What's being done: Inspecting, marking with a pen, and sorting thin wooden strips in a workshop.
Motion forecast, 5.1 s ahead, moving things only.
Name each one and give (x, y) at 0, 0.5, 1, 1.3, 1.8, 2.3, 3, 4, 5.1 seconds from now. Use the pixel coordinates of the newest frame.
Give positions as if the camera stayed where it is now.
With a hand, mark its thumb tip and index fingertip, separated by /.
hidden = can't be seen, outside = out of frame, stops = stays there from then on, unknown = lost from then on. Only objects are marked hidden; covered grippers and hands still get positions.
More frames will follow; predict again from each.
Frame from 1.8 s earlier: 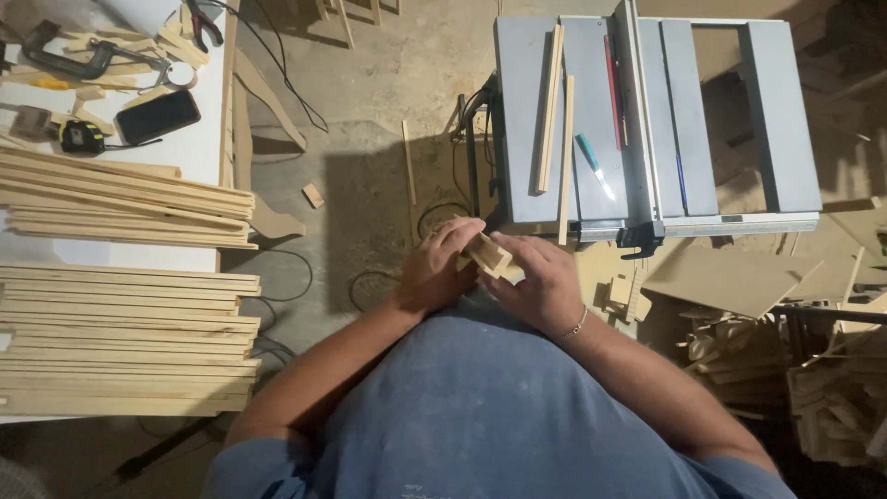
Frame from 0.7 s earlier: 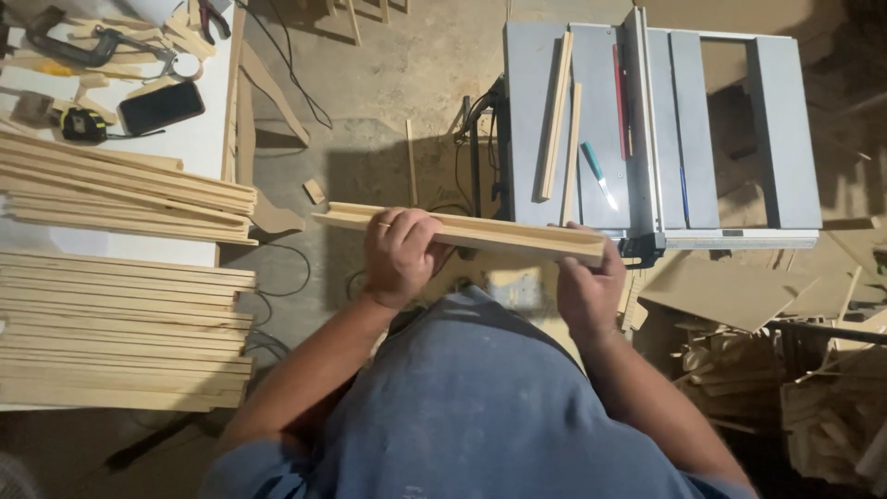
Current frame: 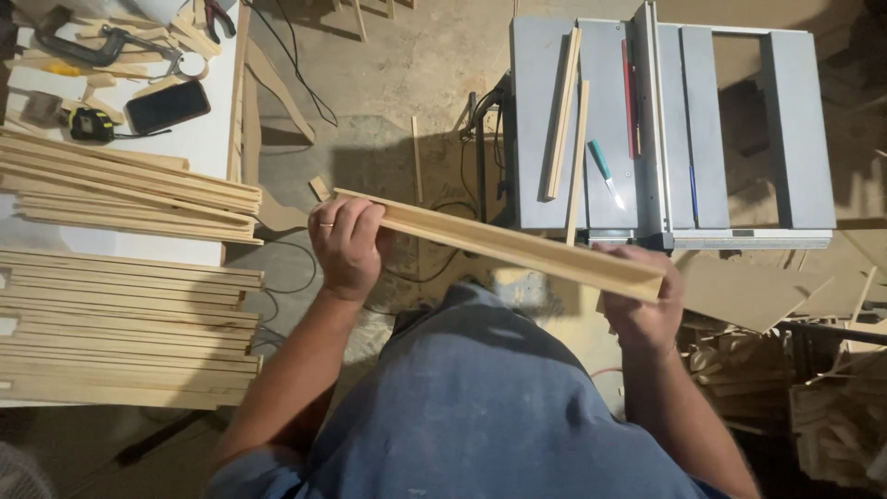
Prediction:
L-profile wooden strip: (482, 245) (473, 254) (459, 235) (455, 227) (454, 243) (452, 237) (455, 239) (453, 242) (451, 224)
L-profile wooden strip: (488, 236) (480, 245) (469, 228) (466, 223) (462, 241) (460, 235) (463, 237) (460, 241) (458, 215)
left hand: (373, 210)/(382, 210) (388, 200)/(388, 201) (435, 223)/(431, 210) (433, 222)/(433, 205) (463, 221)/(479, 199) (442, 239)/(459, 212) (446, 244)/(461, 219) (442, 247)/(459, 222) (432, 224)/(412, 190)
right hand: (617, 296)/(627, 256) (556, 320)/(581, 277) (488, 274)/(513, 236) (469, 263)/(492, 226) (450, 271)/(464, 234) (471, 278)/(466, 250) (470, 271)/(471, 246) (470, 272)/(468, 248) (482, 266)/(489, 230)

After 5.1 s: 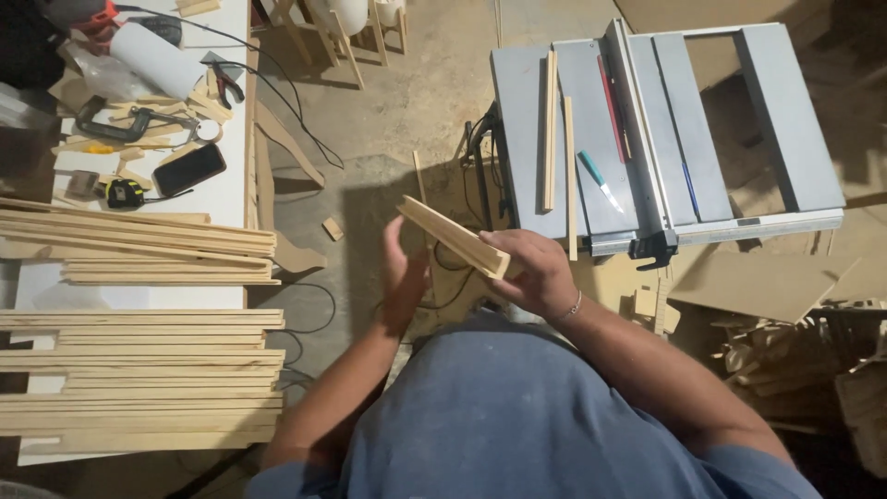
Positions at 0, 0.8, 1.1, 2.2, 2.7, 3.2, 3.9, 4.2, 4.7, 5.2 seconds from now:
L-profile wooden strip: (446, 240) (379, 241) (397, 275) (390, 257) (369, 306) (289, 319) (180, 306) (177, 290) (187, 278) (187, 278)
L-profile wooden strip: (452, 231) (378, 228) (399, 254) (404, 245) (398, 256) (411, 211) (313, 172) (319, 167) (379, 149) (530, 130)
left hand: (433, 245)/(411, 215) (340, 253)/(379, 213) (401, 291)/(434, 237) (377, 246)/(393, 243) (380, 300)/(399, 296) (250, 324)/(269, 304) (132, 300)/(126, 304) (154, 292)/(137, 291) (174, 279)/(164, 284) unknown
right hand: (480, 276)/(482, 242) (508, 272)/(511, 242) (511, 276)/(511, 249) (496, 246)/(499, 271) (480, 238)/(489, 268) (486, 219)/(488, 244) (412, 200)/(426, 226) (414, 199)/(413, 226) (464, 223)/(460, 233) (539, 210)/(540, 229)

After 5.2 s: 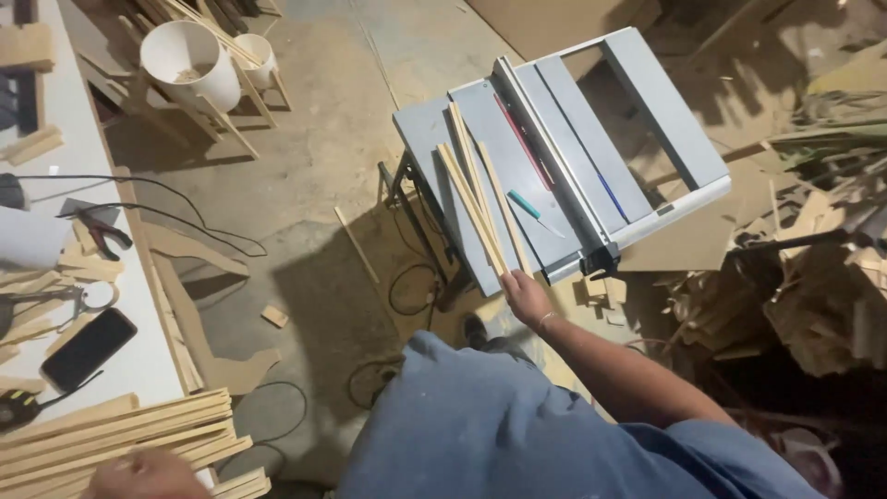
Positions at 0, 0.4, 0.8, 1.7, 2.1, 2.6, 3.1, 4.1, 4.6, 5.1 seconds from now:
L-profile wooden strip: (473, 215) (484, 212) (467, 215) (473, 217) (475, 216) (475, 196) stops
thick slotted wooden strip: (473, 177) (473, 177) (473, 177) (473, 177) (473, 177) (473, 177) (485, 182) (802, 265) (702, 299) (698, 253)
thin narrow wooden strip: (504, 209) (504, 209) (536, 196) (522, 211) (518, 205) (512, 179) (512, 179) (514, 200) stops
right hand: (499, 275)/(504, 288) (511, 285)/(507, 288) (547, 284)/(548, 261) (549, 279)/(556, 281) (549, 273)/(551, 267) (528, 256)/(528, 235) (509, 245)/(514, 239) outside/(854, 258) (670, 303)/(669, 302) (683, 272)/(667, 268)

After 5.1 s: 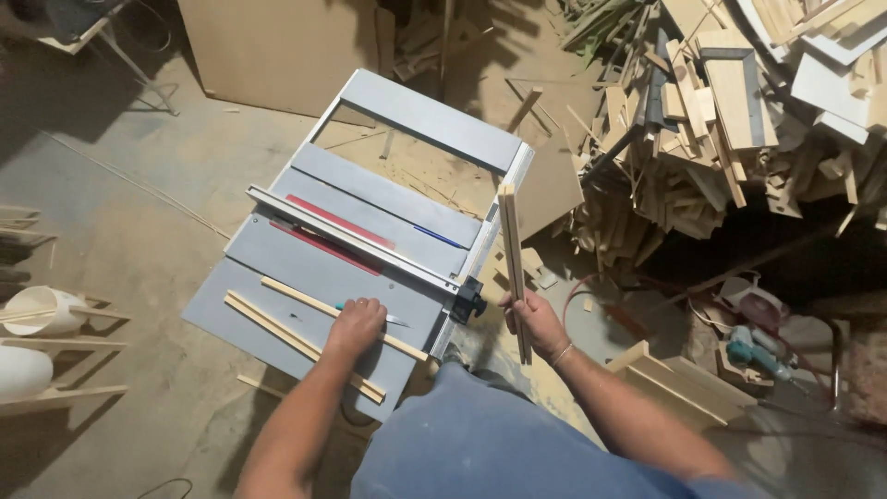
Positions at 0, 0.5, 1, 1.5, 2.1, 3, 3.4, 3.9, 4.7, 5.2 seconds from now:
thick slotted wooden strip: (514, 270) (507, 290) (477, 295) (387, 324) (363, 350) (404, 369) (398, 438) (396, 468) (452, 401) (395, 395)
teal-handled knife: (369, 313) (356, 319) (343, 325) stops
left hand: (379, 317)/(376, 318) (371, 324)/(372, 324) (388, 326)/(382, 308) (337, 375)/(333, 349) (290, 432)/(275, 413) outside/(359, 474) outside/(339, 486) (422, 485)/(414, 462) (462, 389)/(459, 382) (432, 388)/(423, 383)
right hand: (512, 300)/(500, 301) (499, 315)/(488, 295) (480, 313)/(474, 298) (434, 342)/(432, 328) (409, 374)/(416, 367) (381, 318)/(376, 296) (398, 380)/(390, 367) (447, 452)/(434, 434) (425, 330)/(425, 310) (423, 332)/(420, 321)

